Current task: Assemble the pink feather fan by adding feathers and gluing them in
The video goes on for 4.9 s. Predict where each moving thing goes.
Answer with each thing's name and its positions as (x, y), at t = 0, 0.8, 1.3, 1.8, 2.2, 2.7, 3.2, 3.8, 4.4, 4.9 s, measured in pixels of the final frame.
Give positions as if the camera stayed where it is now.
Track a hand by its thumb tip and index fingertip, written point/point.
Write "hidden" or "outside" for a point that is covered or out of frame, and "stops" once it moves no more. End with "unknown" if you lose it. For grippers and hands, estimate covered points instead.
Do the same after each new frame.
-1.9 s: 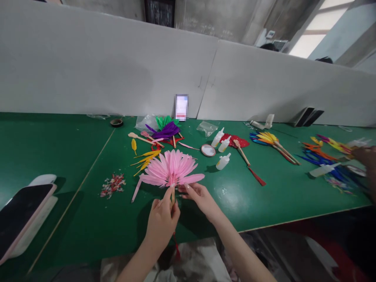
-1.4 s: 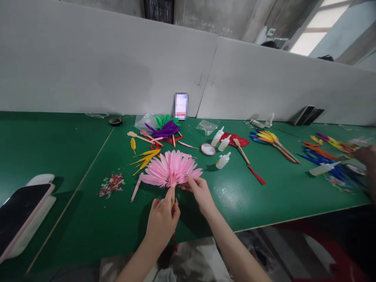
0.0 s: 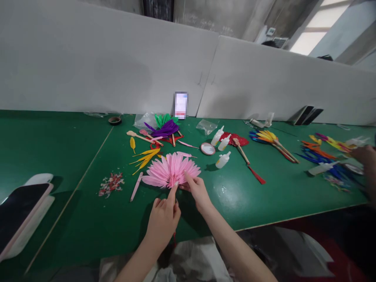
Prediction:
single pink feather: (184, 154) (183, 154) (186, 154) (186, 155) (191, 150) (173, 161) (158, 155) (163, 157) (165, 160) (168, 161)
left hand: (174, 203)/(178, 188) (176, 201)/(177, 185) (168, 189)/(165, 175) (165, 148)/(164, 143) (153, 147)/(153, 144) (172, 159)/(171, 160) (156, 152)/(156, 153) (163, 158)/(163, 159) (167, 162)/(164, 166) (170, 164)/(167, 162)
right hand: (184, 172)/(179, 180) (191, 158)/(190, 155) (193, 157)/(193, 156) (191, 157)/(192, 158) (194, 153)/(196, 154) (178, 166)/(182, 162) (193, 154)/(196, 151) (175, 202)/(178, 178) (169, 205)/(175, 174) unknown

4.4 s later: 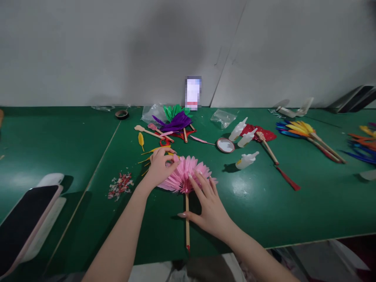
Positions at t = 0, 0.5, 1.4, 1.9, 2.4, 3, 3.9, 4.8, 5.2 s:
left hand: (179, 162)/(175, 167) (182, 164)/(178, 162) (181, 162)/(177, 160) (169, 153)/(171, 152) (187, 151)/(188, 155) (187, 154)/(187, 159) (182, 151)/(181, 154) (181, 153)/(179, 155) (152, 137)/(155, 140)

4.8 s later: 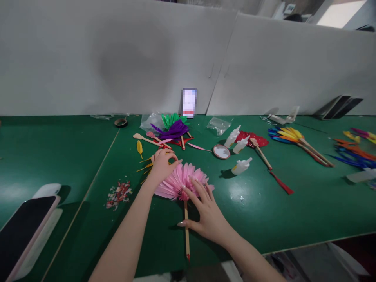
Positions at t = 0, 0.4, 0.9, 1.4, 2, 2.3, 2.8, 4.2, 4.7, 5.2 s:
single pink feather: (197, 147) (197, 147) (197, 147) (199, 146) (182, 155) (169, 150) (187, 160) (211, 157) (216, 159) (234, 189)
left hand: (180, 160)/(177, 162) (151, 146)/(154, 148) (154, 147)/(156, 150) (159, 148)/(160, 151) (182, 151)/(180, 157) (164, 144)/(164, 152) (187, 158)/(179, 168) unknown
right hand: (181, 223)/(183, 187) (215, 183)/(212, 181) (198, 152)/(199, 143) (202, 150)/(199, 146) (189, 159)/(190, 147) (193, 150)/(194, 154) (182, 177)/(191, 179) (198, 157)/(203, 168) (198, 156)/(202, 168) (212, 170)/(212, 182)

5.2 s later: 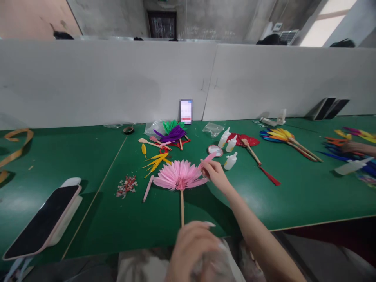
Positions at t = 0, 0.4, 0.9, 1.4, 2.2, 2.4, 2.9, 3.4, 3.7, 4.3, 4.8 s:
single pink feather: (206, 161) (205, 172) (204, 173) stops
right hand: (201, 160)/(202, 172) (198, 173)/(201, 184) (196, 175)/(199, 186) (202, 169)/(204, 181) (204, 169)/(207, 178) (205, 167)/(208, 179) (201, 169)/(203, 182) (203, 169)/(206, 181) (202, 169)/(206, 181) (202, 171)/(205, 183) (205, 169)/(208, 179)

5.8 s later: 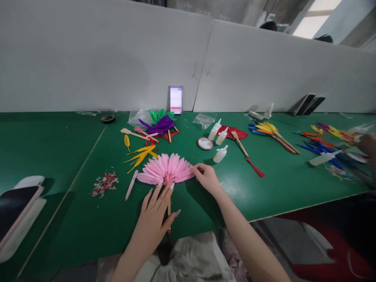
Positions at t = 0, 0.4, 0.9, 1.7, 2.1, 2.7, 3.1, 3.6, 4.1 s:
left hand: (176, 211)/(175, 187) (175, 211)/(174, 187) (176, 211)/(174, 187) (176, 212)/(174, 187) (176, 211)/(173, 186) (175, 211)/(173, 186) (174, 210)/(173, 186) (176, 201)/(176, 179) (164, 174)/(158, 162)
right hand: (192, 167)/(192, 173) (192, 168)/(194, 171) (193, 166)/(193, 171) (193, 166)/(193, 172) (192, 167)/(192, 172) (192, 165)/(194, 169) (193, 163)/(194, 170) (192, 165)/(193, 169) (200, 160)/(199, 163)

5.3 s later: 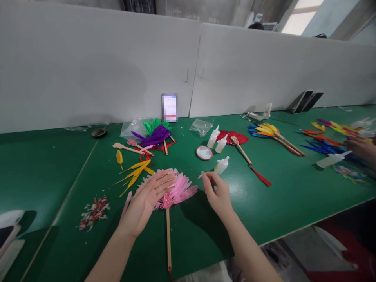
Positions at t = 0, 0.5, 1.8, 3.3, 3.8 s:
left hand: (156, 177)/(168, 171) (158, 178)/(176, 173) (168, 188)/(189, 181) (150, 224)/(156, 199) (166, 238)/(166, 210)
right hand: (203, 176)/(201, 180) (193, 186)/(192, 177) (193, 187)/(191, 193) (201, 173)/(199, 181) (197, 176)/(197, 176)

